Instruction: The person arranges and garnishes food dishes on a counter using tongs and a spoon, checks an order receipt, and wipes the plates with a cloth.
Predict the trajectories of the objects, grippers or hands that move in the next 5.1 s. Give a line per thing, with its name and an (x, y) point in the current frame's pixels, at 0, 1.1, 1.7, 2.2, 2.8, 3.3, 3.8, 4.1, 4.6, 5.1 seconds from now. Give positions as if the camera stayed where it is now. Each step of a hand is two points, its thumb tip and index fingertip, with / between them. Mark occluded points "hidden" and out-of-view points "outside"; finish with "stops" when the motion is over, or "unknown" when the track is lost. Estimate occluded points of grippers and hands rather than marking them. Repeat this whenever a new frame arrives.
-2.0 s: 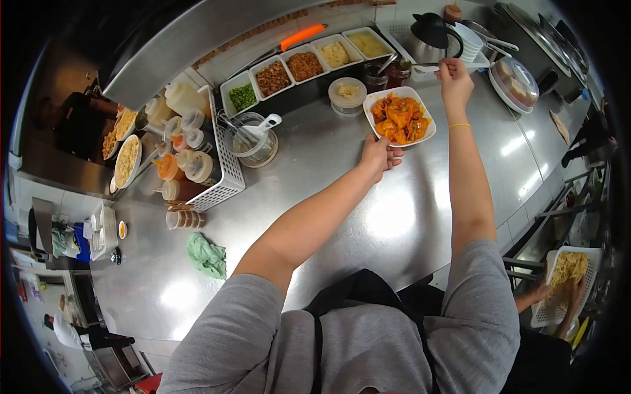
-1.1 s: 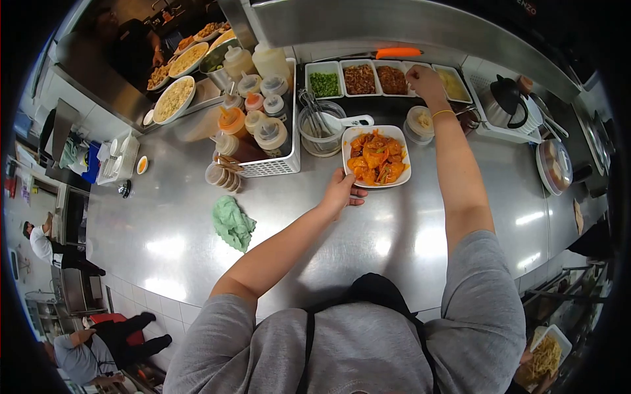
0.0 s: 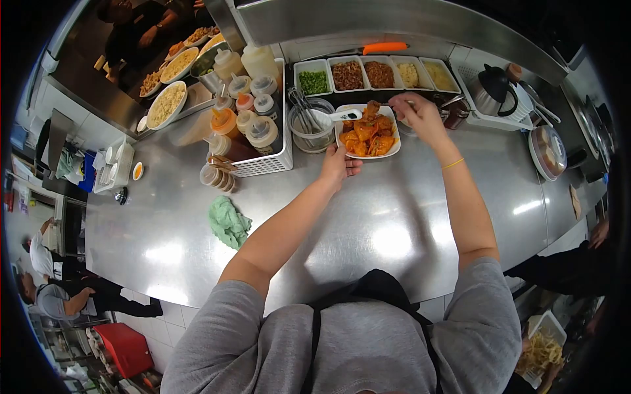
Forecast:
white square bowl of orange sauced food: (368, 132) (341, 203) (214, 266) (256, 257) (262, 259) stops
green cloth: (229, 222) (229, 222) (219, 208) (279, 215) (265, 197) (267, 196) (272, 207) (271, 200) (262, 201) (267, 203)
left hand: (345, 147)/(346, 145) (306, 221)/(311, 208) (195, 290)/(199, 276) (223, 256)/(234, 248) (228, 245)/(240, 242) stops
right hand: (398, 101)/(393, 101) (404, 108)/(408, 101) (233, 219)/(228, 214) (254, 207)/(253, 201) (242, 235)/(243, 229) (243, 235)/(240, 226) (265, 223)/(258, 213) (279, 234)/(277, 221) (260, 229)/(258, 224) (279, 233)/(275, 234)

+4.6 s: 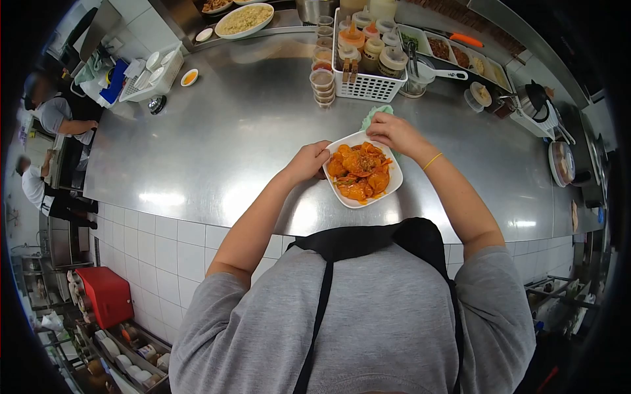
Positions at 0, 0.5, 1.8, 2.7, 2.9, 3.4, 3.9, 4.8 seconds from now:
green cloth: (376, 116) (378, 120) (385, 128) (396, 144) (418, 142) (409, 149) (416, 157) (418, 169)
right hand: (374, 139)/(373, 134) (392, 147)/(385, 148) (400, 164)/(393, 164) (413, 175)/(405, 178) (468, 149)/(462, 143) (421, 163)/(429, 155) (404, 138)/(407, 135) (406, 173)/(395, 166)

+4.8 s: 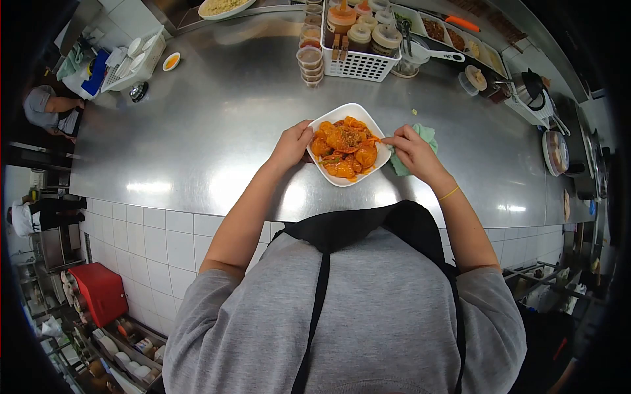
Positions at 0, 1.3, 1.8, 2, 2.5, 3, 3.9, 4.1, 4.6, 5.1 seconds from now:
white square bowl of orange sauced food: (348, 146) (348, 146) (348, 142) (347, 140) (347, 136) (346, 135) (345, 135) (345, 133) stops
green cloth: (412, 151) (406, 163) (390, 176) (392, 180) (409, 177) (401, 182) (380, 179) (373, 181) (367, 184) (365, 186)
left hand: (313, 127)/(319, 126) (312, 130)/(317, 128) (310, 136)/(318, 133) (311, 139)/(318, 134) (314, 146)/(316, 140) (321, 156)/(323, 153) (329, 164)/(328, 157) (334, 164)/(334, 156) (340, 160)/(339, 156) (338, 159)/(338, 158)
right hand: (399, 154)/(388, 148) (379, 183)/(367, 174) (370, 187)/(355, 180) (421, 162)/(411, 150) (416, 180)/(418, 164) (401, 165)/(404, 159) (392, 156)/(383, 151) (385, 165)/(378, 158) (377, 161)/(371, 155) (373, 161)/(364, 157)

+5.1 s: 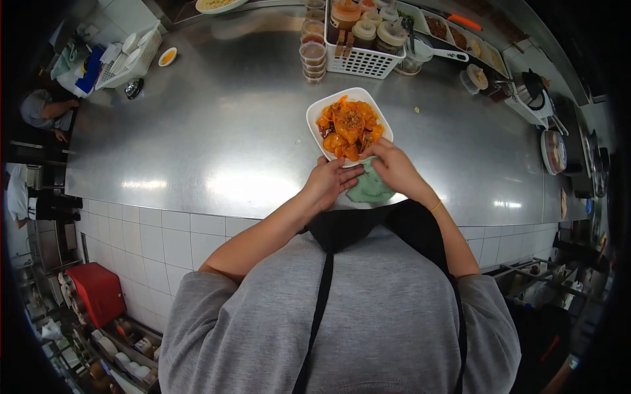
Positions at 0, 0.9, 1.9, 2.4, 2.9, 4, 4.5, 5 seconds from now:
green cloth: (370, 185) (426, 178) (463, 150) (420, 154) (407, 163) (400, 143) (402, 123) (444, 160)
left hand: (342, 158)/(341, 156) (408, 167)/(408, 151) (484, 129)/(478, 125) (310, 100)/(302, 103) (311, 116)/(313, 121) (311, 117)/(311, 123) (310, 116)/(312, 123) (400, 141)/(397, 117)
right hand: (378, 160)/(369, 156) (460, 174)/(466, 169) (472, 176)/(475, 175) (419, 142)/(425, 129) (397, 142)/(392, 136) (398, 127)/(387, 125) (413, 110)/(411, 104) (475, 138)/(479, 130)

